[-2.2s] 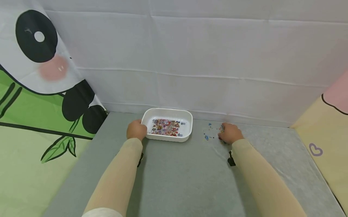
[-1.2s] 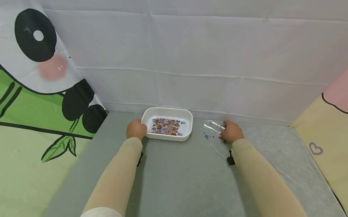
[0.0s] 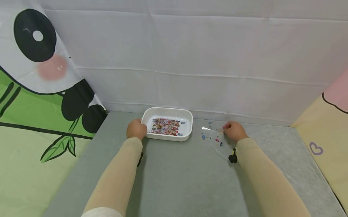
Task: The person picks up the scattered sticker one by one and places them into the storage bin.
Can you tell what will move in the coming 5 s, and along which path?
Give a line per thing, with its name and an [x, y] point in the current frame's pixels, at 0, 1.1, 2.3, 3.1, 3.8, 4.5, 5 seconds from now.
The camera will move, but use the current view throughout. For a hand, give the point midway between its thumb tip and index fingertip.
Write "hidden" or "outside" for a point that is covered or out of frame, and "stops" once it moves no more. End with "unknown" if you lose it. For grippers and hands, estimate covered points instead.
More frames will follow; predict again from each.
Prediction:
clear plastic sticker sheet: [214, 133] [210, 133] [199, 125] [181, 125] [174, 123] [168, 127] [168, 127]
right hand: [219, 130] [215, 127] [204, 121] [191, 119] [182, 117] [184, 115] [185, 120]

